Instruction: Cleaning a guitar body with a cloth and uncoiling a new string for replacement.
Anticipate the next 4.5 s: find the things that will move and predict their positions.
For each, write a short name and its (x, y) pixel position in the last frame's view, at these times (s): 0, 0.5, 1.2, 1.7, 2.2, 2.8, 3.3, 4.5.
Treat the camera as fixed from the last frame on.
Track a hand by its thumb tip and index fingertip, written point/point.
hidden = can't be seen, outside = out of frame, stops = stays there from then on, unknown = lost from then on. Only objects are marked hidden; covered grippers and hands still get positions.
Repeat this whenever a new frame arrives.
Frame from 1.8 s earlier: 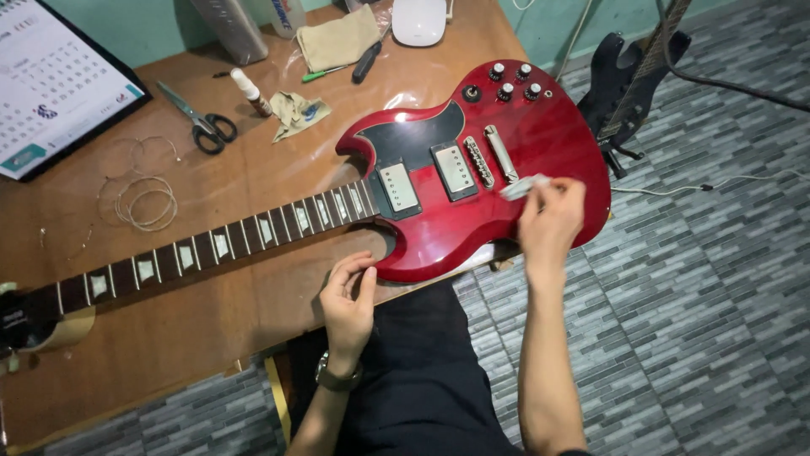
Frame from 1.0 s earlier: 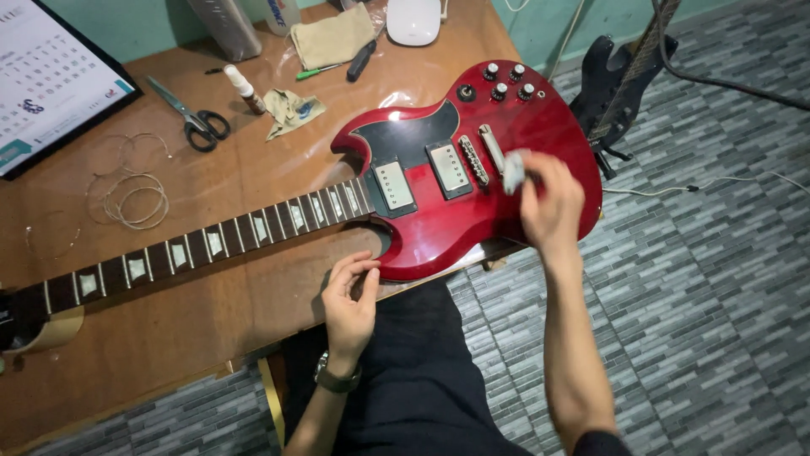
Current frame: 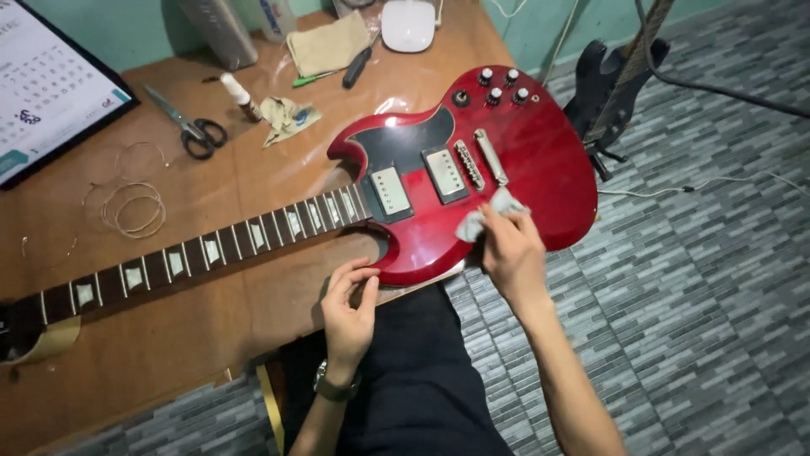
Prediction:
small grey cleaning cloth: (487, 213) (468, 231) (565, 205) (550, 117) (466, 74) (407, 105) (359, 130) (351, 195)
left hand: (375, 280)/(377, 272) (364, 276)/(366, 269) (354, 277)/(368, 270) (361, 276)/(375, 271) (359, 274)/(375, 273) (362, 273)/(374, 274) (361, 275)/(374, 276) (348, 297)/(352, 290)
right hand: (492, 226)/(484, 213) (463, 257)/(461, 234) (550, 232)/(565, 202) (573, 150)/(559, 127) (491, 71)/(468, 74) (399, 138)/(393, 138) (370, 122)/(365, 133) (375, 189)/(371, 190)

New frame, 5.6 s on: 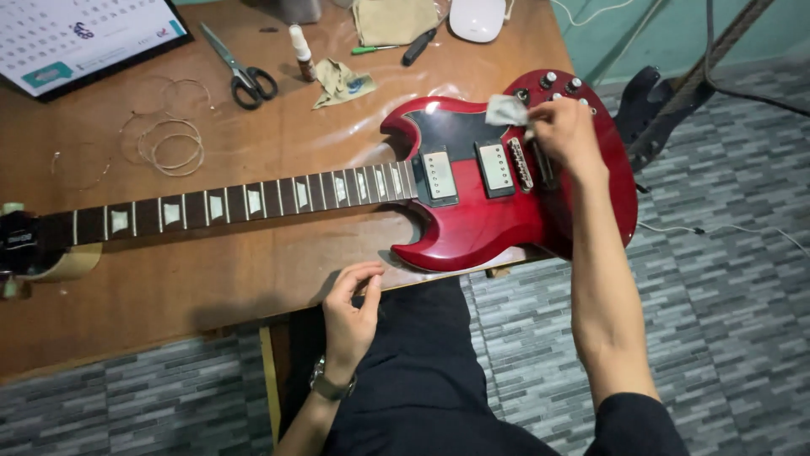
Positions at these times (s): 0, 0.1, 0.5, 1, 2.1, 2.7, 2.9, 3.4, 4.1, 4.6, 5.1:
small grey cleaning cloth: (506, 111) (539, 118) (506, 64) (445, 70) stops
thin guitar string with red ball end: (80, 166) (80, 166) (80, 166) (80, 166) (80, 166) (80, 166) (80, 166) hidden hidden (421, 335) (418, 323)
thin coiled guitar string: (147, 138) (147, 138) (147, 138) (147, 138) hidden hidden (223, 147) (252, 158) stops
left hand: (375, 278)/(382, 273) (372, 278)/(380, 273) (367, 273)/(372, 267) (198, 178)/(210, 203) (89, 100)/(91, 102) (114, 97)/(124, 93) (206, 140)/(207, 138) (111, 180)/(93, 165) (357, 278)/(365, 285) (400, 312)/(400, 314) (406, 313)/(409, 308)
right hand: (545, 130)/(529, 119) (576, 136)/(565, 123) (523, 68)/(521, 66) (488, 111)/(491, 127) (470, 251)/(469, 256) (465, 252)/(463, 255) (464, 251)/(463, 254) (464, 253)/(463, 257) (416, 288)/(407, 270) (416, 321)/(409, 306) (432, 317)/(428, 307)

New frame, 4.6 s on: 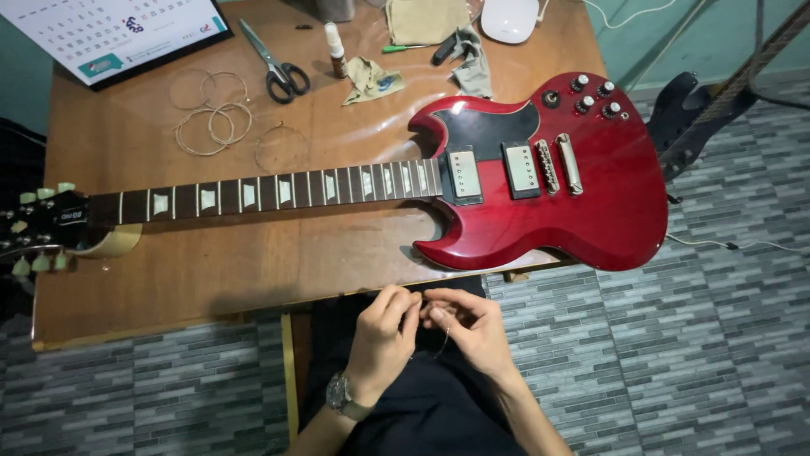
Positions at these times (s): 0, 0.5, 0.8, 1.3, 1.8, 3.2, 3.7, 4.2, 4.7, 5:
thin guitar string with red ball end: (437, 327) (430, 316) (429, 320) (432, 322) (432, 321) (438, 326) (435, 321) (426, 317) stops
left hand: (417, 301)/(417, 303) (424, 301)/(427, 297) (422, 314)/(426, 308) (424, 320)/(422, 319) (424, 319)/(422, 318) (428, 324)/(430, 319) (429, 317)/(433, 316) (418, 311)/(426, 308) (410, 309)/(418, 303) (417, 320)/(421, 311)
right hand: (433, 311)/(426, 297) (448, 308)/(445, 298) (449, 308)/(445, 304) (457, 314)/(449, 308) (449, 312)/(447, 298) (449, 303)/(462, 307) (447, 308)/(443, 302) (461, 296)/(454, 289) (438, 302)/(432, 300) (448, 293)/(442, 291)

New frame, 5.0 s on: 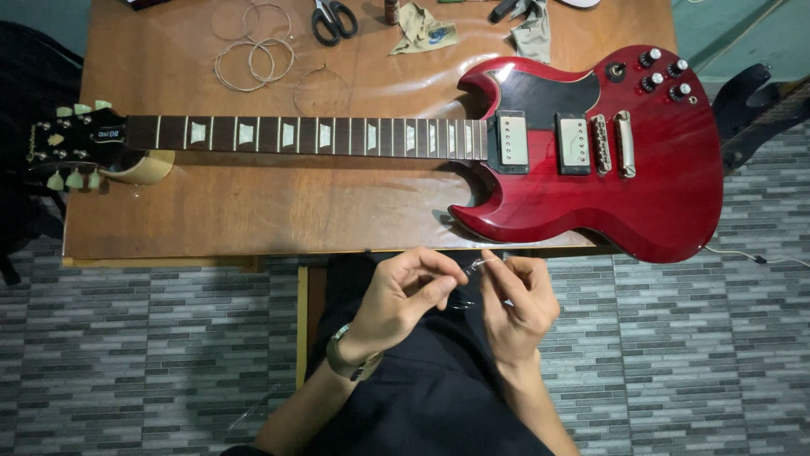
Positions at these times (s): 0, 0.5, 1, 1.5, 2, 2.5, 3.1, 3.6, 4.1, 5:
thin guitar string with red ball end: (470, 279) (466, 275) (454, 257) (458, 251) (454, 254) (459, 256) (458, 263) (439, 276) (459, 322) (506, 291)
left hand: (455, 282)/(460, 273) (449, 270)/(457, 264) (441, 259)/(446, 246) (450, 257)/(452, 237) (447, 262)/(445, 228) (435, 261)/(452, 239) (433, 279)/(431, 251) (421, 241)/(435, 248) (398, 247)/(411, 255) (483, 318)/(486, 318)
right hand: (488, 259)/(484, 255) (484, 279)/(479, 280) (460, 264)/(457, 259) (474, 245)/(473, 235) (470, 264)/(461, 251) (498, 246)/(487, 226) (497, 245)/(491, 224) (454, 282)/(464, 264) (480, 291)/(473, 283) (503, 240)/(517, 227)

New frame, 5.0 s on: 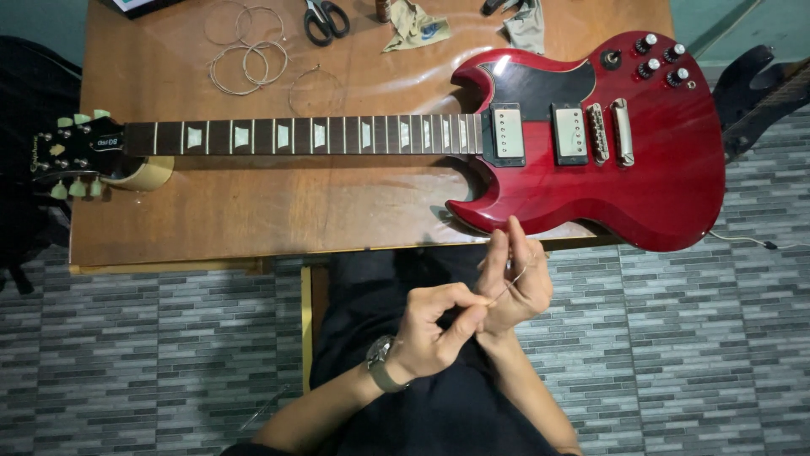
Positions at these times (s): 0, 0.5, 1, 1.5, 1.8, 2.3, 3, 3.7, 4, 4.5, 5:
thin guitar string with red ball end: (504, 285) (462, 259) (446, 299) (446, 277) (477, 273) (478, 275) (484, 259) (497, 247) (490, 231) (490, 248) (503, 229)
left hand: (481, 312)/(485, 312) (438, 263)/(442, 273) (420, 249)/(426, 257) (434, 260)/(441, 269) (460, 281)/(460, 293) (459, 290)/(475, 295) (480, 252)/(487, 248) (478, 241)/(482, 216) (491, 224)/(496, 220) (472, 234)/(477, 231) (462, 265)/(475, 277)
right hand: (500, 234)/(513, 221) (495, 274)/(490, 263) (485, 259)/(514, 230) (455, 252)/(454, 244) (473, 223)/(480, 214) (467, 240)/(494, 217) (473, 261)/(458, 265) (530, 216)/(511, 206) (507, 206)/(478, 196) (510, 217)/(519, 184) (540, 223)/(536, 208)

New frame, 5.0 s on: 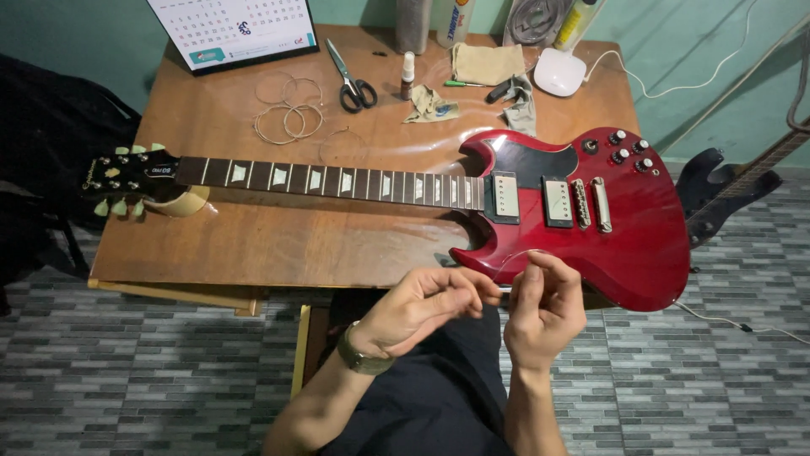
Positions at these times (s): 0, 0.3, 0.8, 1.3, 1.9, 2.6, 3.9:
thin guitar string with red ball end: (505, 266) (501, 271) (494, 306) (485, 284) (481, 286) (466, 337) (509, 306)
left hand: (470, 292)/(481, 304) (483, 316)/(486, 318) (483, 302)/(479, 302) (475, 283)/(478, 278) (466, 285)/(469, 286) (456, 288)/(457, 289) (431, 272)/(435, 275)
right hand: (535, 264)/(532, 251) (528, 267)/(526, 255) (538, 325)/(506, 299) (491, 312)/(486, 300) (479, 319)/(486, 314) (486, 323)/(488, 313) (642, 275)/(634, 270)

